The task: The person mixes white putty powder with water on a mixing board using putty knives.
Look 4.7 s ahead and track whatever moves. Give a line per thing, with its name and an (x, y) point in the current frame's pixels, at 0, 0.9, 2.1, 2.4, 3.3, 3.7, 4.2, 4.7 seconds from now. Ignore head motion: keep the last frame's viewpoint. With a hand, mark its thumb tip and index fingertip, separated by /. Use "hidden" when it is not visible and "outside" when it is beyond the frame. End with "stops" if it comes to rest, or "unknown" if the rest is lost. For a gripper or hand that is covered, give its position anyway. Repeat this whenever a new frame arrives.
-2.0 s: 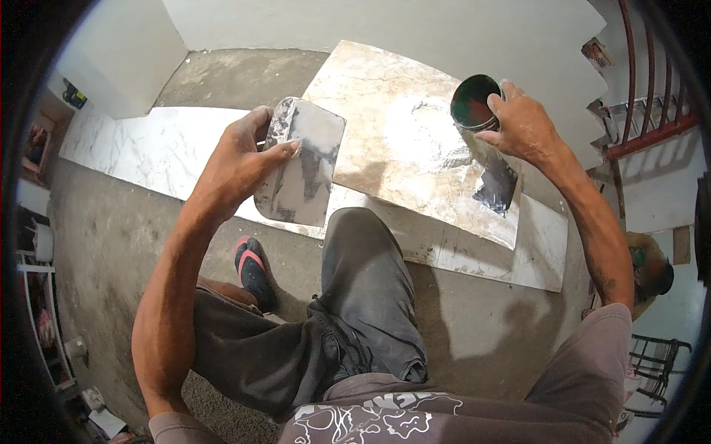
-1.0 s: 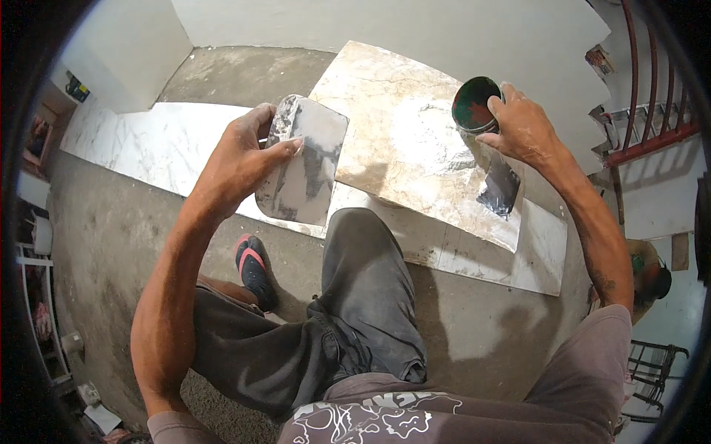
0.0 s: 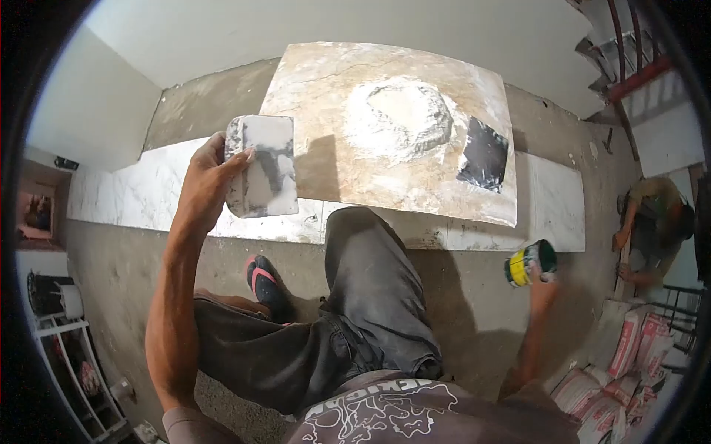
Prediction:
green can with yellow label: (530, 264) (492, 287) stops
putty knife coated in dried white putty: (262, 166) (277, 156) (280, 61) (299, 67) (288, 68) (287, 68) (295, 70) (403, 64)
dark metal putty knife: (483, 155) (483, 155) (481, 154) (483, 154) (463, 162) (431, 166) (428, 116) (449, 81)
left hand: (252, 151)/(251, 141) (260, 140)/(256, 127) (261, 50)/(266, 49) (283, 55)/(288, 51) (272, 54)/(278, 49) (273, 54)/(279, 49) (291, 58)/(295, 49) (397, 75)/(404, 61)
right hand: (533, 265)/(542, 275) (551, 254)/(559, 247) (482, 136)/(502, 157) (468, 129)/(498, 150) (473, 151)/(477, 158) (439, 157)/(440, 157) (429, 103)/(430, 107) (419, 80)/(430, 95)

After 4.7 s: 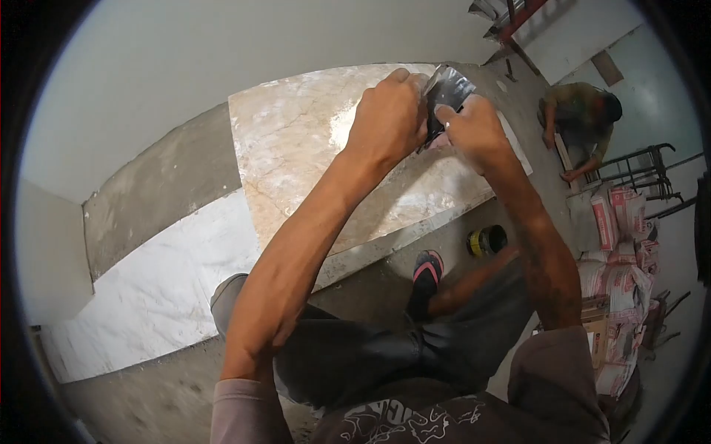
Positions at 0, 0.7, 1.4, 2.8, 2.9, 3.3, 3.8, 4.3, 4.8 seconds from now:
putty knife coated in dried white putty: (422, 98) (308, 100) (287, 92) (261, 91) (256, 94) (248, 103) (254, 98) stops
dark metal putty knife: (447, 100) (476, 137) (437, 109) (424, 85) (430, 90) (388, 92) (382, 84) (360, 108) (372, 83)
left hand: (420, 110)/(420, 95) (286, 86)/(286, 80) (259, 76)/(259, 70) (232, 78)/(234, 75) (230, 81)/(231, 78) (223, 91)/(221, 88) (228, 84)/(224, 83) (230, 82)/(230, 79) (225, 87)/(224, 84)
right hand: (432, 108)/(439, 119) (485, 130)/(486, 129) (441, 98)/(442, 97) (427, 73)/(423, 65) (429, 79)/(428, 71) (389, 84)/(387, 81) (384, 74)/(378, 71) (382, 93)/(366, 94) (374, 73)/(367, 72)

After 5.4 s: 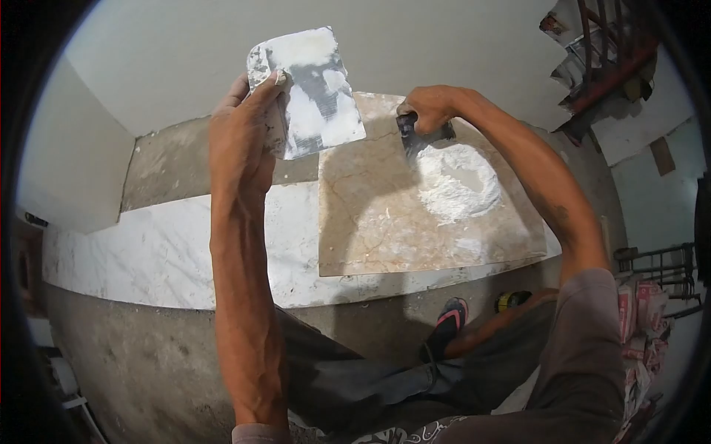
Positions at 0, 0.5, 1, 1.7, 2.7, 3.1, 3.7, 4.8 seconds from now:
putty knife coated in dried white putty: (308, 93) (310, 92) (315, 91) (318, 91) (318, 94) (325, 94) (357, 96) (351, 97)
dark metal putty knife: (422, 132) (441, 140) (513, 137) (505, 151) (517, 160) (525, 235) (501, 230) (457, 266)
left hand: (274, 77)/(279, 72) (278, 74)/(283, 68) (283, 74)/(288, 66) (285, 75)/(292, 68) (284, 74)/(290, 67) (294, 72)/(297, 67) (326, 72)/(334, 69) (322, 75)/(328, 71)
right hand: (428, 127)/(418, 123) (460, 131)/(446, 124) (523, 128)/(517, 117) (507, 139)/(511, 138) (523, 143)/(526, 133) (541, 229)/(537, 230) (513, 230)/(510, 222) (476, 280)/(470, 275)

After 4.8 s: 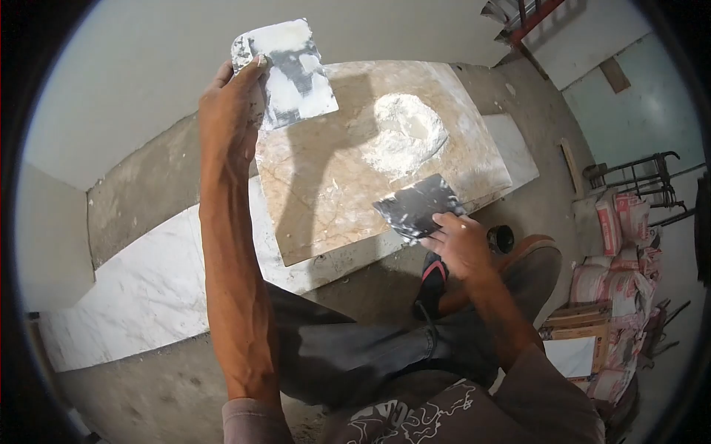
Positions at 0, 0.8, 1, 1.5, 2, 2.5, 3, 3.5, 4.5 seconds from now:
putty knife coated in dried white putty: (286, 74) (285, 73) (285, 71) (272, 72) (190, 90) (178, 103) (194, 96) (240, 81) (293, 94)
dark metal putty knife: (420, 208) (398, 168) (403, 158) (419, 129) (354, 92) (327, 148) (354, 144) (419, 95) (469, 129)
left hand: (257, 60)/(260, 58) (253, 61)/(257, 56) (253, 55)/(257, 51) (242, 59)/(241, 55) (157, 91)/(163, 85) (143, 104)/(149, 95) (161, 93)/(165, 86) (204, 74)/(212, 67) (268, 76)/(269, 72)
right hand: (442, 214)/(435, 213) (412, 174)/(406, 169) (422, 164)/(415, 160) (426, 104)/(435, 116) (384, 66)/(374, 71) (323, 128)/(320, 128) (350, 119)/(349, 120) (452, 86)/(440, 76) (472, 115)/(466, 119)

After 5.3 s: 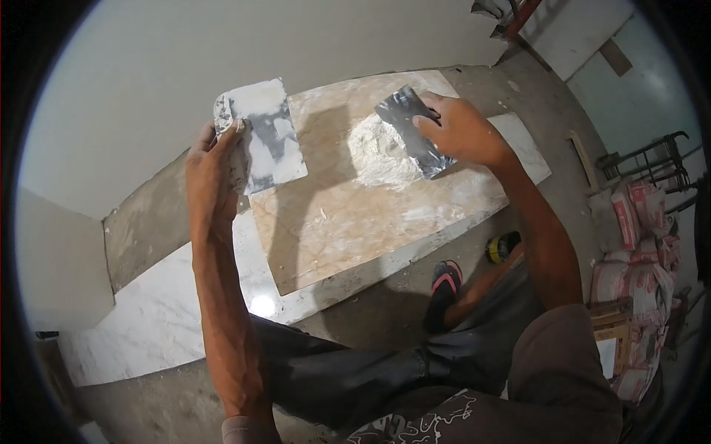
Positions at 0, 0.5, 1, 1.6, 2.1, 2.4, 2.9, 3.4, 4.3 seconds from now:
putty knife coated in dried white putty: (261, 135) (261, 135) (258, 136) (259, 136) (259, 136) (252, 139) (247, 142) (263, 138) (391, 113)
dark metal putty knife: (414, 131) (427, 109) (415, 113) (444, 144) (437, 111) (409, 111) (420, 115) (401, 134) (420, 128)
left hand: (234, 124)/(237, 116) (236, 123)/(240, 117) (230, 125)/(232, 116) (231, 124)/(234, 117) (233, 124)/(235, 115) (225, 127)/(228, 118) (220, 130)/(222, 122) (237, 126)/(237, 118) (394, 123)/(384, 112)
right hand: (422, 120)/(419, 104) (441, 118)/(443, 105) (433, 118)/(438, 107) (443, 139)/(457, 134) (443, 110)/(449, 107) (423, 115)/(426, 110) (437, 123)/(441, 113) (419, 138)/(423, 123) (420, 125)/(427, 114)

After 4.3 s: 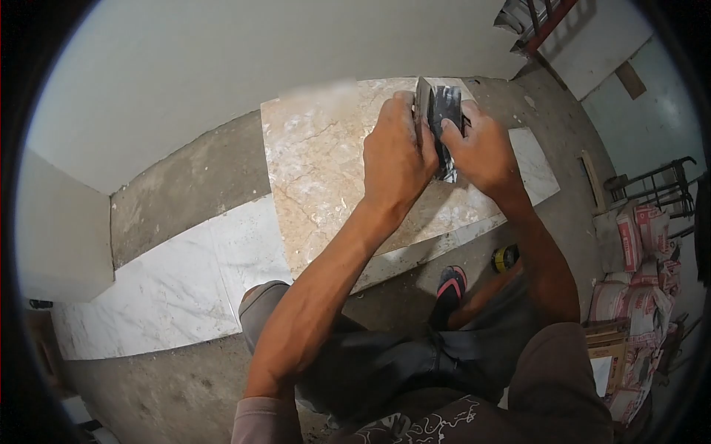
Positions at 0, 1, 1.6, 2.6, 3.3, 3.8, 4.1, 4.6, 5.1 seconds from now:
putty knife coated in dried white putty: (423, 109) (420, 119) (445, 143) (325, 103) (325, 101) (326, 100) (326, 98) (320, 95) (317, 93)
dark metal putty knife: (447, 128) (491, 115) (464, 122) (451, 166) (439, 182) (454, 159) (456, 163) (446, 143) (434, 141)
left hand: (425, 118)/(417, 108) (388, 136)/(407, 123) (407, 152)/(428, 140) (294, 87)/(297, 86) (297, 84)/(300, 83) (299, 85)/(300, 83) (298, 83)/(299, 81) (291, 80)/(293, 76) (285, 81)/(288, 76)
right hand: (448, 124)/(454, 115) (523, 126)/(515, 115) (481, 127)/(464, 114) (471, 186)/(460, 164) (462, 207)/(443, 180) (479, 175)/(466, 163) (478, 165)/(469, 161) (470, 149)/(463, 145) (465, 145)/(448, 139)

